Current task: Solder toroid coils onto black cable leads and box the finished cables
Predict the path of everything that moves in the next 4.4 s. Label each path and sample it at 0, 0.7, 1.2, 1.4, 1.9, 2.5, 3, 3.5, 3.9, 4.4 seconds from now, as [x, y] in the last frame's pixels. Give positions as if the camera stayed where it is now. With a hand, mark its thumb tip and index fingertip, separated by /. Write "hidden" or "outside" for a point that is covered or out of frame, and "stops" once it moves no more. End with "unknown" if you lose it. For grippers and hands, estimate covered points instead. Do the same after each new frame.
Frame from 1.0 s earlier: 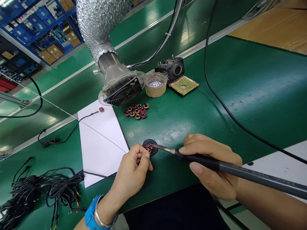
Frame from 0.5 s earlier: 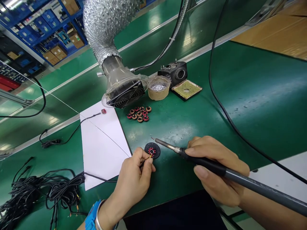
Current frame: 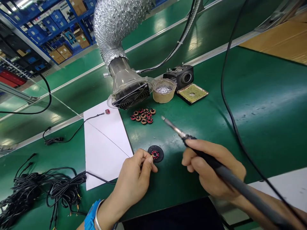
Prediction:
soldering iron: [218, 168] [167, 157] [166, 162] [170, 162] [172, 166] [225, 163] [225, 158] [224, 168] [233, 175] [235, 166]
black bundled cable: [79, 180] [78, 180] [77, 180] [78, 181] [79, 182] [82, 182] [85, 180] [85, 179] [85, 178] [83, 180]
left hand: [152, 157]/[153, 166] [150, 155]/[152, 166] [152, 160]/[154, 167] [151, 158]/[153, 167] [153, 156]/[154, 165] [154, 149]/[152, 158] [154, 150]/[153, 158] stops
right hand: [192, 159]/[186, 145] [158, 154]/[149, 154] [157, 161]/[145, 158] [157, 159]/[148, 158] [161, 161]/[149, 156] [191, 156]/[182, 141] [194, 154]/[189, 152] [197, 165]/[188, 158] [202, 169]/[192, 159] [203, 159]/[194, 151]

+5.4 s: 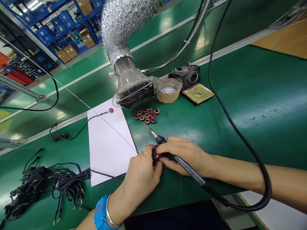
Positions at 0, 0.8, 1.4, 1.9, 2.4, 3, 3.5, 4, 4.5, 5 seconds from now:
soldering iron: [177, 159] [171, 146] [170, 144] [169, 147] [172, 146] [168, 149] [172, 148] [173, 151] [169, 148] [174, 151]
black bundled cable: [83, 176] [70, 183] [66, 183] [69, 181] [69, 180] [69, 181] [66, 182] stops
thin silver solder wire: [91, 109] [80, 96] [83, 98] [89, 101] [89, 102] stops
left hand: [158, 161]/[156, 149] [147, 160]/[147, 159] [143, 154]/[146, 155] [144, 157]/[148, 156] [146, 157]/[149, 157] [146, 156]/[148, 158] [145, 155]/[147, 159] [146, 157]/[147, 161] [144, 157]/[147, 162] [146, 159]/[149, 161]
right hand: [166, 156]/[160, 157] [164, 158]/[152, 144] [153, 149]/[147, 141] [153, 152]/[146, 146] [153, 154]/[148, 145] [152, 160]/[146, 148] [152, 153]/[148, 143] [158, 162]/[147, 146] [156, 161]/[146, 145] [156, 157]/[147, 148]

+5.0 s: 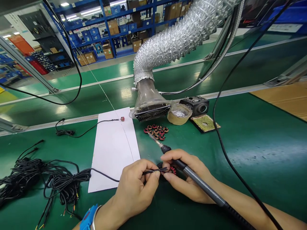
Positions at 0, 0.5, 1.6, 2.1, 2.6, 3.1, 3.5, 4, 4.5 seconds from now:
soldering iron: [187, 170] [193, 176] [183, 169] [135, 149] [123, 131] [124, 132] [151, 158] [178, 134] [185, 149]
black bundled cable: [83, 175] [84, 175] [83, 180] [16, 140] [62, 140] [64, 139] [59, 139] stops
red and copper toroid coil: [172, 171] [175, 170] hidden hidden hidden hidden [123, 124] stops
thin silver solder wire: [113, 108] [112, 109] [82, 147] [70, 123] [63, 107] [67, 109] [81, 109] [125, 100] [118, 105]
left hand: [156, 173]/[158, 175] [156, 172]/[159, 175] [86, 188]/[91, 174] outside [60, 146]/[58, 141] [60, 143]/[63, 141] [73, 149]/[77, 153] [159, 173]/[155, 185] [159, 174]/[159, 181]
right hand: [166, 172]/[162, 161] [169, 170]/[167, 167] [170, 178]/[166, 171] [119, 139]/[113, 138] [115, 128]/[116, 125] [121, 129]/[115, 127] [139, 145]/[131, 141] [171, 136]/[172, 130] [172, 147]/[174, 143]

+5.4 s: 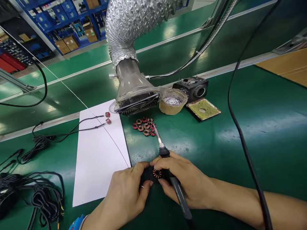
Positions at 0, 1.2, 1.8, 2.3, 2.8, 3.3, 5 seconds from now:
soldering iron: [174, 180] [178, 186] [180, 183] [172, 191] [178, 173] [176, 183] hidden
red and copper toroid coil: [157, 173] [155, 175] [154, 177] [152, 180] [155, 180] [158, 178] [148, 202]
thin silver solder wire: [89, 109] [87, 109] [88, 109] [82, 111] [83, 110] [85, 106] [75, 81]
left hand: [145, 180]/[149, 168] [158, 181]/[154, 187] [154, 184]/[156, 193] [147, 171]/[144, 182] [150, 175]/[148, 183] [146, 175]/[145, 177] [93, 213]/[106, 206]
right hand: [165, 177]/[157, 172] [163, 180]/[160, 181] [165, 178]/[161, 176] [161, 178]/[150, 178] [162, 172]/[156, 162] [165, 173]/[154, 171] unknown

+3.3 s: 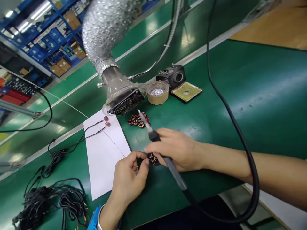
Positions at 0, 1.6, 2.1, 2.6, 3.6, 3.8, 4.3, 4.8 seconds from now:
soldering iron: [166, 158] hidden hidden outside [157, 164] [157, 157] [156, 160] [157, 164]
red and copper toroid coil: [153, 158] [147, 177] [147, 177] [147, 177] hidden hidden hidden hidden
black bundled cable: hidden hidden [70, 227] outside outside outside outside outside
thin silver solder wire: [84, 115] [70, 98] [43, 142] [14, 154] [69, 106] [77, 103] [76, 109] [59, 117]
left hand: [146, 160]/[147, 163] [106, 194]/[116, 188] outside outside [135, 162]/[141, 166] [137, 163]/[140, 168] [140, 170]/[141, 174] [135, 167]/[139, 173]

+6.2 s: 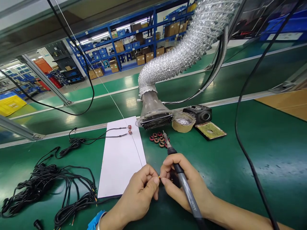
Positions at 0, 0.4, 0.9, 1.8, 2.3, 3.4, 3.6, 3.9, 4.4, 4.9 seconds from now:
soldering iron: [182, 178] [179, 191] [186, 186] [177, 189] [184, 193] [236, 197] [231, 191] [228, 189] [227, 191] [229, 210]
black bundled cable: [80, 204] [83, 202] [80, 204] [79, 206] [82, 203] [87, 200] [88, 200] [90, 198] [91, 196] [93, 195]
thin silver solder wire: [119, 110] [119, 111] [122, 114] [123, 115] [116, 116] [117, 120] [117, 120] [117, 121] [118, 122] [119, 123]
left hand: [159, 175]/[158, 185] [157, 172]/[155, 181] [164, 184]/[157, 189] [160, 190]/[164, 191] [161, 185]/[158, 192] [161, 177]/[162, 182] stops
right hand: [164, 178]/[164, 167] [165, 181]/[161, 180] [167, 182]/[166, 177] [165, 183]/[156, 180] [169, 185]/[161, 185] [207, 185]/[195, 174] [204, 180]/[197, 178] [201, 179]/[196, 178] [201, 180]/[195, 179] [202, 198]/[191, 190]

